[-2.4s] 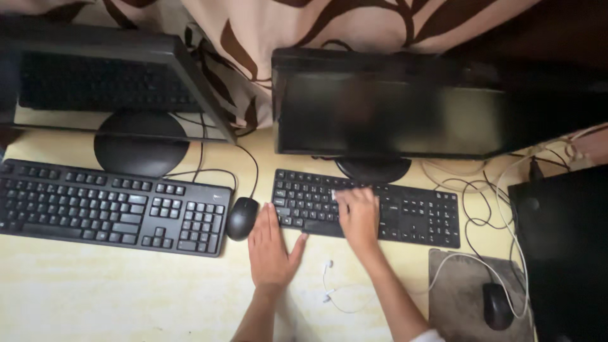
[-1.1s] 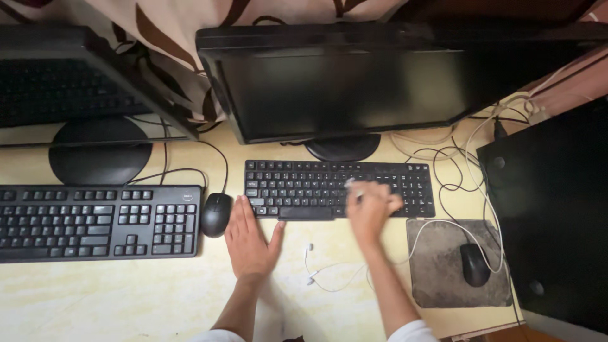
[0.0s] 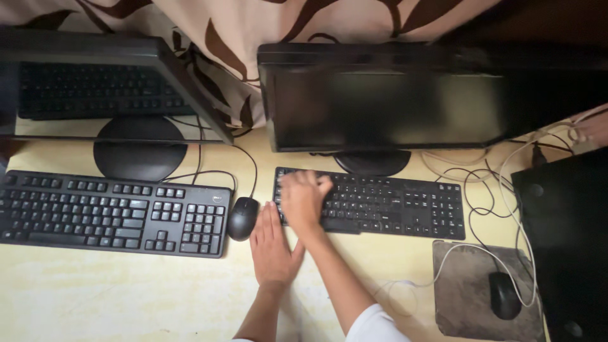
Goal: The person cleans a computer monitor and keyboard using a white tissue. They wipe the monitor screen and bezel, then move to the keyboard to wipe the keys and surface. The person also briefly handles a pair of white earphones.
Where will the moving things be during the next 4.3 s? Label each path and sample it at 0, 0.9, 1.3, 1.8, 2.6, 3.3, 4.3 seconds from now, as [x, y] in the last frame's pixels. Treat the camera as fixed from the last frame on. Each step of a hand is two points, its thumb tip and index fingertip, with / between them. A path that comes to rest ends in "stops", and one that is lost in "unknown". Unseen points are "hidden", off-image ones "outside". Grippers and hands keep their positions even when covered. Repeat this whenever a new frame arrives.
small white tissue: [282, 179] [430, 212] [404, 220] [404, 218] [311, 213] [286, 196] [335, 203]
right hand: [286, 186]/[283, 184] [429, 215]/[428, 212] [404, 224]/[402, 220] [398, 218]/[399, 214] [314, 220]/[313, 216] [293, 201]/[288, 197] [337, 211]/[334, 199]

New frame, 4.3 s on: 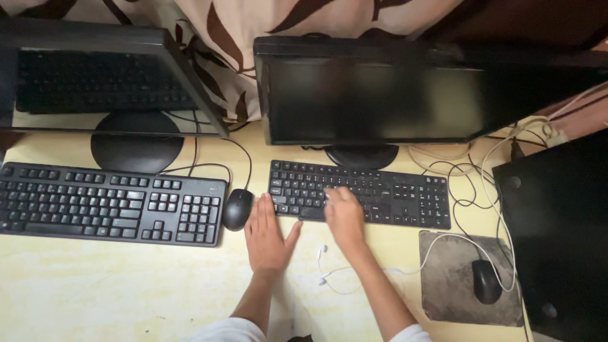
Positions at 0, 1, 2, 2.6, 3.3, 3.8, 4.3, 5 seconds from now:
small white tissue: [328, 195] [348, 188] [420, 223] [424, 185] [394, 237] [388, 267] [419, 261] outside
white wired earphones: [333, 276] [333, 276] [333, 276] [333, 276] [333, 276] [333, 276] [373, 276] [598, 159]
left hand: [300, 222]/[265, 194] [299, 223]/[265, 195] [299, 223]/[264, 194] [299, 225]/[265, 196] [300, 223]/[266, 194] [295, 222]/[263, 192] [292, 219]/[268, 187] [279, 224]/[261, 214]
right hand: [330, 203]/[327, 191] [350, 193]/[348, 181] [421, 223]/[428, 218] [420, 182]/[430, 180] [392, 238]/[396, 230] [402, 286]/[388, 267] [420, 268]/[423, 260] outside

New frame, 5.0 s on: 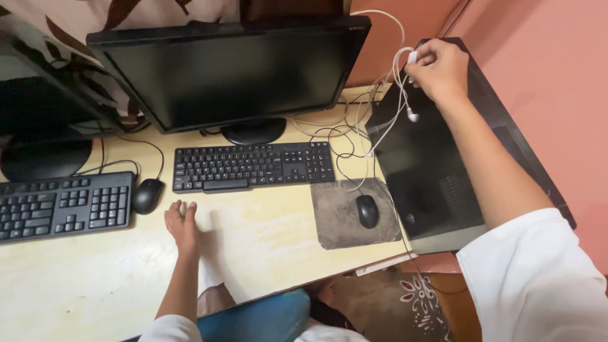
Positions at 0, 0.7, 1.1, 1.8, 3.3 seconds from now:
small white tissue: [412, 58] [401, 99] [385, 171] [368, 204] [367, 210]
white wired earphones: [403, 95] [362, 136] [349, 144] stops
left hand: [194, 206]/[180, 202] [207, 228]/[199, 218] [216, 221]/[205, 212] [359, 227]/[354, 196] [354, 229]/[348, 199]
right hand: [412, 67]/[416, 59] [398, 100]/[398, 91] [386, 176]/[386, 166] [366, 205]/[368, 199] [368, 212]/[372, 206]

